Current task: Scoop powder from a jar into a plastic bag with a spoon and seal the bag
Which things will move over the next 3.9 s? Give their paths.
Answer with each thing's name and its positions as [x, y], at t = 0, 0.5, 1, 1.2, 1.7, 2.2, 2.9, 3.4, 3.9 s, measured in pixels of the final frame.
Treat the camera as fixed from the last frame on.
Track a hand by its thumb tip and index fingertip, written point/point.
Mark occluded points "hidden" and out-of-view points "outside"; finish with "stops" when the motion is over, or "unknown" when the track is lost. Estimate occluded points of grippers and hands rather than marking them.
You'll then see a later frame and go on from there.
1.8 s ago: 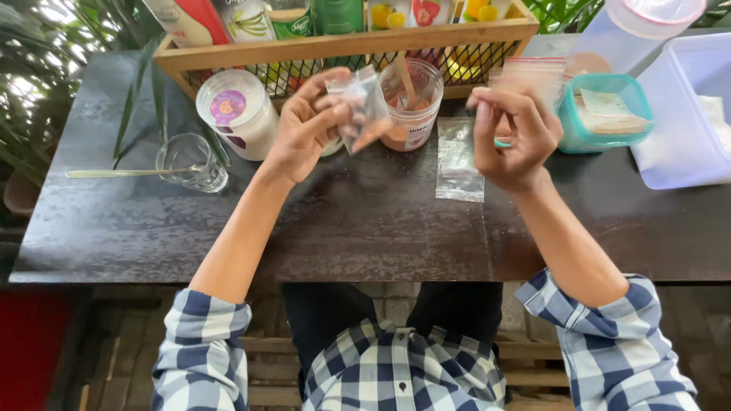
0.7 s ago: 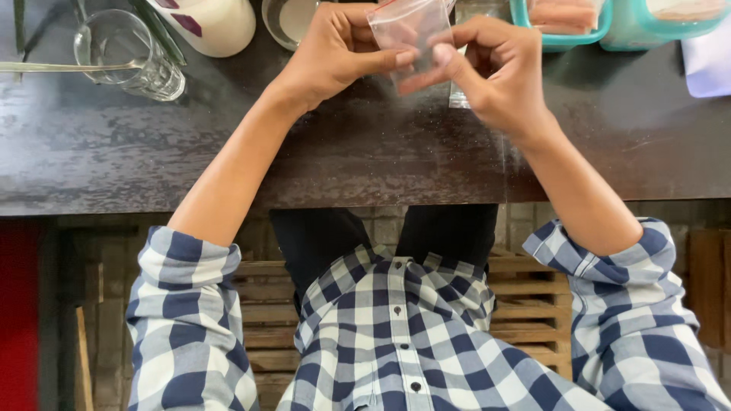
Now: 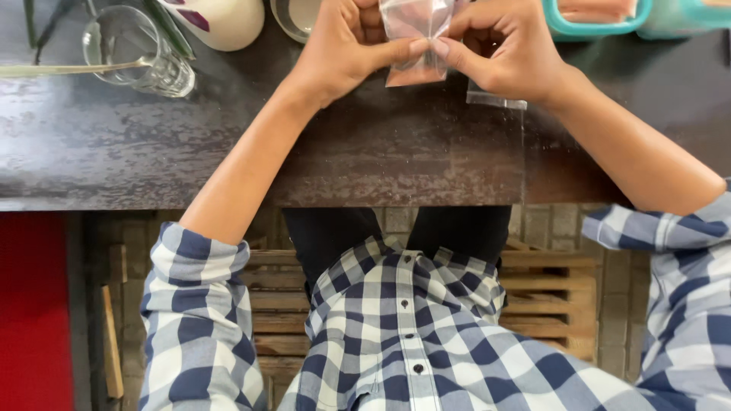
small zip bag with pink powder: [416, 41] [441, 44] [419, 79] [452, 46] [449, 38] [456, 62] [441, 33] [447, 31] [449, 28]
left hand: [427, 49]/[417, 27] [437, 48]/[433, 37] outside/[407, 5] outside/[410, 3] [425, 15]/[429, 11] [440, 43]/[437, 38] outside [460, 60]/[449, 2] [457, 53]/[443, 6]
right hand: [435, 44]/[439, 53] [435, 64]/[427, 52] [430, 91]/[425, 76] [465, 53]/[459, 45] [451, 40]/[445, 38] [445, 43]/[447, 36] [465, 15]/[466, 23] [456, 37]/[455, 38] [452, 46]/[452, 35]

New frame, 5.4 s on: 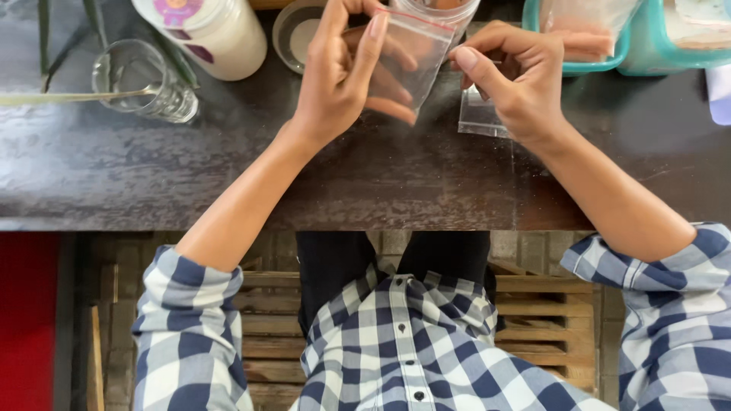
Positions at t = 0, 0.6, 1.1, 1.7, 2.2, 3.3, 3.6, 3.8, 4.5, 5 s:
small zip bag with pink powder: [407, 65] [443, 72] [445, 84] [432, 109] [443, 73] [429, 82] [445, 72] [452, 76] [433, 82] [437, 85]
left hand: [383, 26]/[382, 27] [422, 60]/[414, 51] [447, 97]/[448, 67] [430, 83]/[431, 71] [400, 52]/[403, 30] [382, 32]/[394, 10] [429, 73]/[424, 25] [435, 89]/[435, 75] [415, 64]/[415, 61] [440, 81]/[429, 55]
right hand: [457, 50]/[456, 61] [457, 58]/[451, 71] [432, 101]/[444, 94] [442, 80]/[449, 78] [450, 84]/[448, 76] [435, 101]/[432, 63] [449, 82]/[446, 79] [449, 81]/[449, 46] [452, 73]/[451, 76] [460, 68]/[445, 85]

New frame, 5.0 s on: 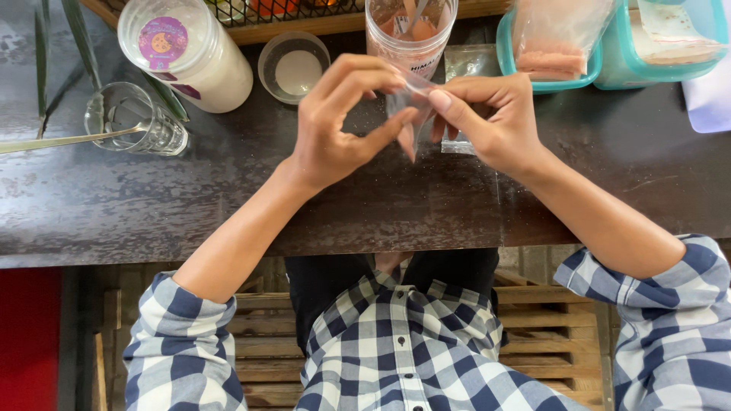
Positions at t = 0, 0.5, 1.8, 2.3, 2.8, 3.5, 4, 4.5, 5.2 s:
small zip bag with pink powder: [411, 114] [406, 104] [412, 88] [414, 124] [414, 111] [413, 117] [419, 106] [545, 7] outside
left hand: [413, 111]/[400, 88] [414, 116]/[415, 94] [386, 83]/[365, 81] [423, 137]/[421, 98] [403, 113]/[405, 88] [372, 85]/[385, 56] [413, 120]/[415, 61] [580, 55]/[568, 79] [563, 83]/[585, 37]
right hand: [432, 97]/[421, 113] [417, 120]/[409, 105] [438, 82]/[437, 83] [417, 117]/[412, 118] [430, 103]/[437, 73] [410, 122]/[401, 104] [430, 103]/[429, 101] outside/[575, 10] outside

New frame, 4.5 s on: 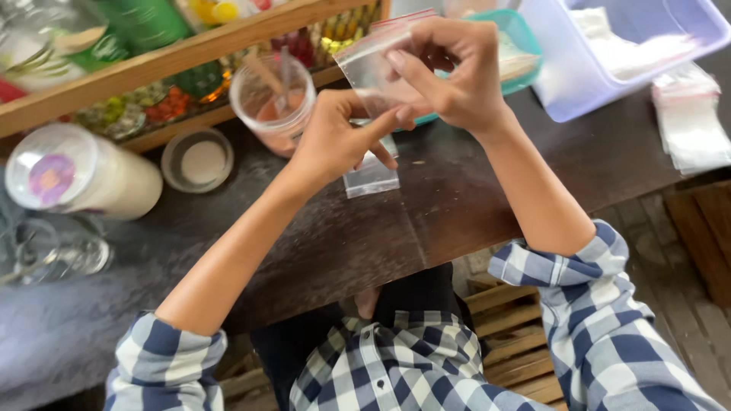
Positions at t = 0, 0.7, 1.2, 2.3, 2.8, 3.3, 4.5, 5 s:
small zip bag with pink powder: [379, 75] [407, 57] [408, 67] stops
small clear zip bag: [371, 171] [371, 171] [371, 171] [371, 171] [371, 171] [371, 171] [346, 122] [296, 132]
left hand: [409, 110]/[415, 126] [420, 126]/[424, 87] [426, 158]/[420, 105] [426, 376]/[403, 277] outside/[300, 359] [172, 340]/[197, 240] [321, 166]/[304, 134] [299, 159]/[295, 156]
right hand: [394, 50]/[399, 75] [420, 37]/[438, 43] [421, 35]/[427, 35] [401, 247]/[351, 191] outside/[372, 360] [314, 390]/[285, 338] [374, 119]/[370, 115] [315, 165]/[314, 149]

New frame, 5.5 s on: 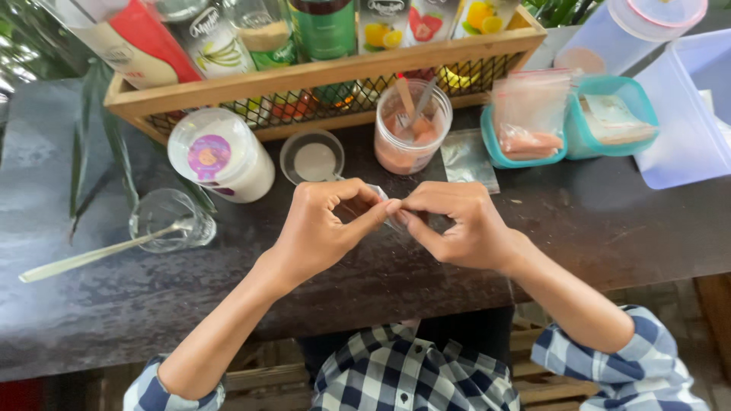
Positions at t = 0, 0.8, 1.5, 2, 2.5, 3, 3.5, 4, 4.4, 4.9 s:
small clear zip bag: [388, 210] [398, 211] [389, 204] [387, 206] [384, 206] [383, 205] [391, 214] [388, 202] [381, 197] [370, 189]
left hand: [396, 203]/[387, 212] [406, 193]/[407, 171] [415, 223]/[401, 166] [412, 222]/[402, 170] [416, 224]/[396, 165] [412, 219]/[396, 176] [417, 232]/[408, 186] [411, 226]/[397, 171] [406, 216]/[387, 166] [397, 211]/[375, 155]
right hand: [399, 208]/[397, 218] [409, 197]/[411, 207] [404, 198]/[403, 203] [398, 202]/[398, 204] [401, 204]/[402, 206] [406, 197]/[401, 196] [403, 199]/[401, 195] [453, 136]/[450, 138] [442, 97]/[449, 96] [424, 85]/[423, 78]

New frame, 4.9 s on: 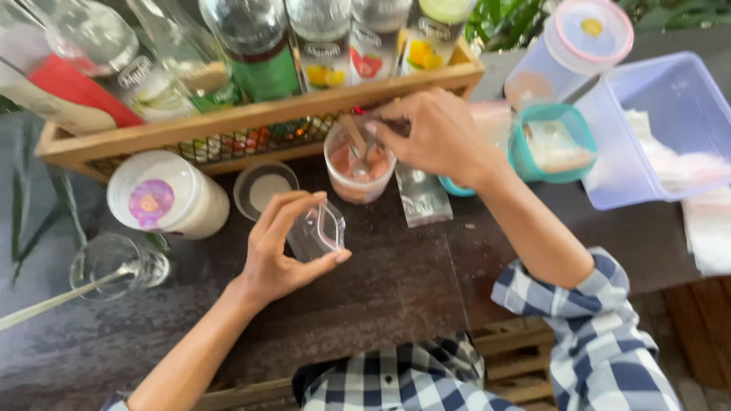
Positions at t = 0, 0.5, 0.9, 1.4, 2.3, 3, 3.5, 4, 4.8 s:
small clear zip bag: [316, 232] [322, 238] [323, 239] [313, 227] [317, 226] [312, 222] [308, 223] [306, 220] [315, 226]
small metal spoon: [368, 148] [369, 144] [378, 133] [361, 147] [361, 149] [382, 134] [346, 179] [311, 223] [368, 145]
right hand: [370, 124]/[371, 115] [372, 127]/[369, 125] [378, 115]/[369, 116] [363, 122]/[361, 131] [362, 128]/[364, 143] [415, 79]/[409, 111] [367, 148]/[367, 168] [351, 242]/[332, 228] [386, 110]/[374, 107]

